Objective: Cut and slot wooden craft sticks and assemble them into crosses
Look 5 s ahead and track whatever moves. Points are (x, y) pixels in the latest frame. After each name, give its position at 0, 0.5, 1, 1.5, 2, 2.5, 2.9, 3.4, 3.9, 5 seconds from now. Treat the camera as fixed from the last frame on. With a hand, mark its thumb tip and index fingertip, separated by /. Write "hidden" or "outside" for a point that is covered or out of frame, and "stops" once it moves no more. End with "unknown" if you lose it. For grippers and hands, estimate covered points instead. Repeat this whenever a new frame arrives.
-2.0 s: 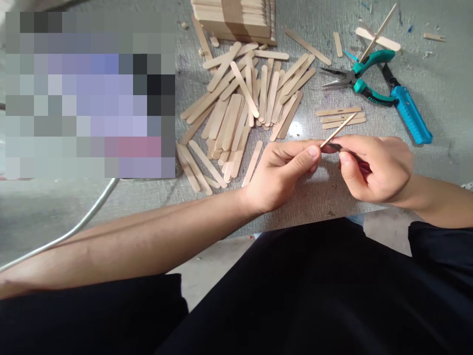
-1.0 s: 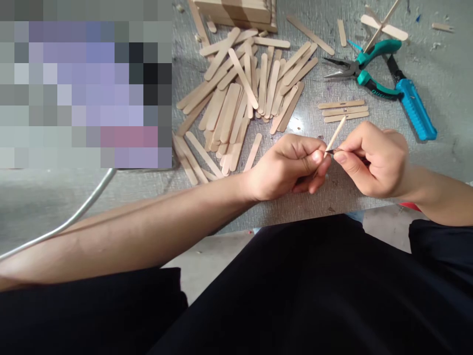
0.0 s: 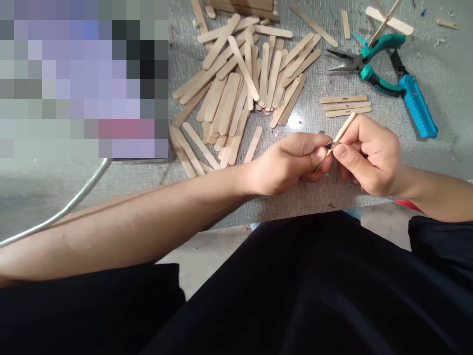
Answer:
notched wooden craft stick: (334, 142) (334, 142) (334, 142) (333, 140) (331, 144) (331, 144) (332, 143) (332, 148) (328, 145) (323, 152)
small pink-handled knife: (346, 151) (344, 146) (346, 148) (344, 145) (343, 147) (342, 150) (343, 151) (352, 157) (340, 158) (335, 161)
left hand: (348, 153)/(319, 173) (346, 152)/(322, 172) (345, 153)/(324, 173) (343, 147)/(324, 171) (343, 156)/(320, 176) (340, 164)/(316, 178) (348, 158)/(320, 175) (344, 162)/(322, 172) (346, 154)/(325, 172) (343, 162)/(324, 175)
right hand: (333, 153)/(343, 159) (338, 151)/(343, 155) (339, 152)/(338, 155) (339, 149)/(339, 156) (336, 150)/(340, 159) (328, 157)/(345, 163) (329, 153)/(345, 157) (332, 161)/(345, 169) (329, 169)/(336, 161) (327, 164)/(336, 167)

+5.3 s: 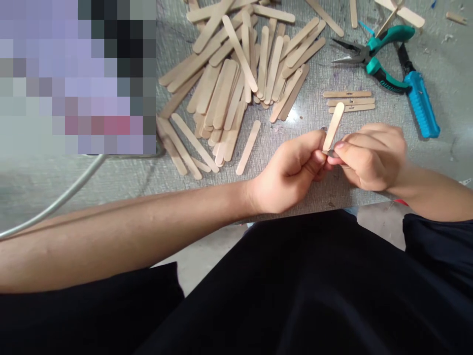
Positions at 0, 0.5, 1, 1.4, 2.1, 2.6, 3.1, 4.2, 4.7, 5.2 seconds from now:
notched wooden craft stick: (327, 147) (327, 151) (322, 125) (321, 122) (323, 125) (324, 136) (321, 155) (328, 138) (329, 134) (331, 139)
small pink-handled knife: (338, 155) (343, 155) (348, 140) (349, 130) (348, 133) (339, 143) (333, 157) (338, 144) (341, 143) (343, 148)
left hand: (341, 155)/(324, 172) (338, 166)/(321, 173) (331, 135)/(324, 158) (330, 124)/(325, 152) (338, 133)/(324, 157) (337, 152)/(318, 172) (330, 172)/(317, 182) (341, 160)/(322, 177) (342, 149)/(320, 173) (350, 151)/(320, 175)
right hand: (324, 170)/(332, 161) (332, 174)/(343, 156) (339, 153)/(344, 141) (343, 134)/(337, 134) (342, 138)/(335, 141) (342, 140)/(338, 150) (332, 151)/(336, 162) (339, 144)/(337, 147) (341, 145)/(340, 150) (342, 152)/(343, 157)

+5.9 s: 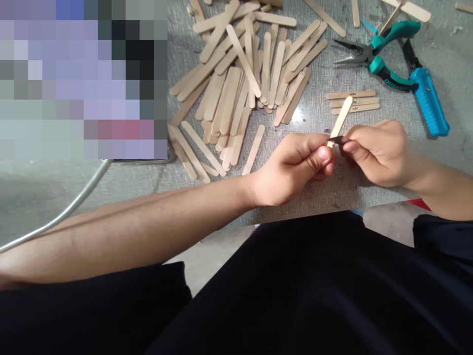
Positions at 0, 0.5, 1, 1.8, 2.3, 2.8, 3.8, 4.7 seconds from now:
notched wooden craft stick: (333, 137) (336, 138) (336, 137) (338, 146) (329, 133) (325, 130) (331, 119) (323, 119)
small pink-handled knife: (344, 141) (350, 142) (345, 156) (414, 112) (377, 119) (392, 87) (344, 129) (347, 125)
left hand: (352, 157)/(324, 177) (353, 155)/(326, 176) (355, 149)/(331, 171) (345, 149)/(337, 166) (336, 138)/(329, 146) (320, 130)/(310, 160) (324, 139)/(323, 152) (322, 132)/(326, 146)
right hand: (341, 148)/(350, 162) (347, 154)/(350, 164) (346, 158)/(346, 165) (375, 125)/(365, 96) (359, 120)/(349, 115) (371, 93)/(383, 102) (349, 139)/(333, 131) (354, 134)/(342, 130)

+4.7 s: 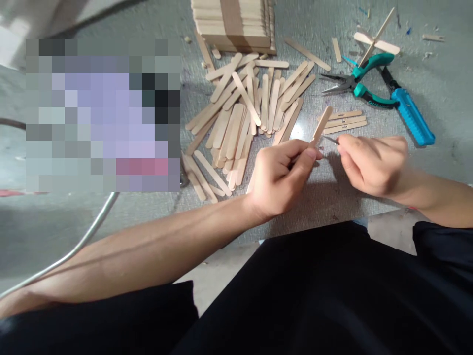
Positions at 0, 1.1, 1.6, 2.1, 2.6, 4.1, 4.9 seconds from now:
notched wooden craft stick: (316, 139) (317, 139) (318, 140) (318, 136) (319, 136) (309, 129) (307, 133)
small pink-handled knife: (338, 141) (377, 116) stops
blue utility knife: (409, 112) (409, 112) (415, 116) (390, 127) (341, 149) (340, 159) (343, 162)
left hand: (315, 151)/(321, 161) (323, 150)/(325, 160) (320, 150)/(325, 158) (317, 147)/(323, 153) (317, 150)/(318, 162) (303, 146)/(308, 160) (302, 150)/(301, 156)
right hand: (344, 149)/(334, 146) (403, 96)/(419, 79) (398, 113)/(415, 99) unknown

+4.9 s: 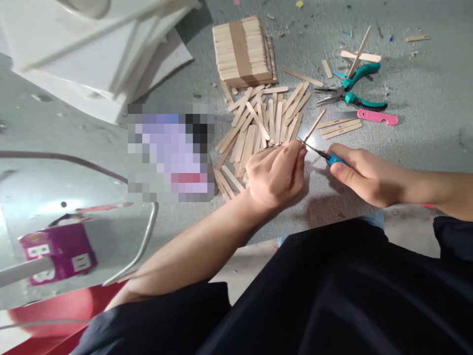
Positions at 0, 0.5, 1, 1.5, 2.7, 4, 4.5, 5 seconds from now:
notched wooden craft stick: (305, 139) (311, 152) (315, 172) (318, 181) (308, 151) (316, 169) (310, 153) (309, 143)
blue utility knife: (334, 160) (344, 154) (348, 163) (350, 172) (347, 158) (347, 162) (342, 154) (342, 143)
left hand: (301, 154)/(303, 160) (314, 162)/(302, 174) (327, 181)/(314, 190) (328, 193)/(317, 200) (315, 152)/(307, 169) (324, 177)/(311, 193) (318, 160)/(315, 179) (318, 151)/(315, 173)
right hand: (321, 170)/(342, 174) (336, 174)/(335, 157) (348, 184)/(347, 167) (346, 192)/(351, 173) (343, 180)/(349, 164) (342, 182)/(349, 166) (340, 169)/(349, 162) (339, 149)/(362, 156)

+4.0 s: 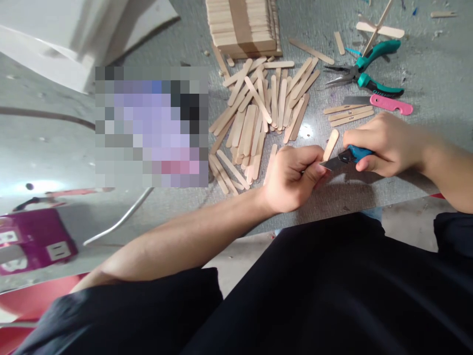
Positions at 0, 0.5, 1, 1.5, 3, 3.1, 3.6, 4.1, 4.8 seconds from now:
notched wooden craft stick: (325, 159) (321, 140) (320, 128) (321, 129) (330, 147) (335, 151) (336, 143) (333, 140) (336, 157)
blue utility knife: (358, 153) (355, 143) (356, 131) (359, 135) (377, 103) (390, 97) (401, 89) (409, 80) (407, 64)
left hand: (334, 167)/(317, 184) (331, 148)/(323, 170) (333, 138)/(324, 163) (328, 137)/(321, 162) (341, 157)/(312, 171) (341, 161)/(310, 174) (349, 150)/(340, 169) (330, 144)/(323, 173) (330, 158)/(313, 184)
right hand: (355, 173)/(358, 158) (355, 159)/(359, 152) (354, 137)/(373, 147) (358, 149)/(359, 147) (362, 131)/(353, 94) (351, 142)/(359, 119) (350, 123)/(371, 121) (431, 25)/(384, 85) (352, 99)/(351, 104)

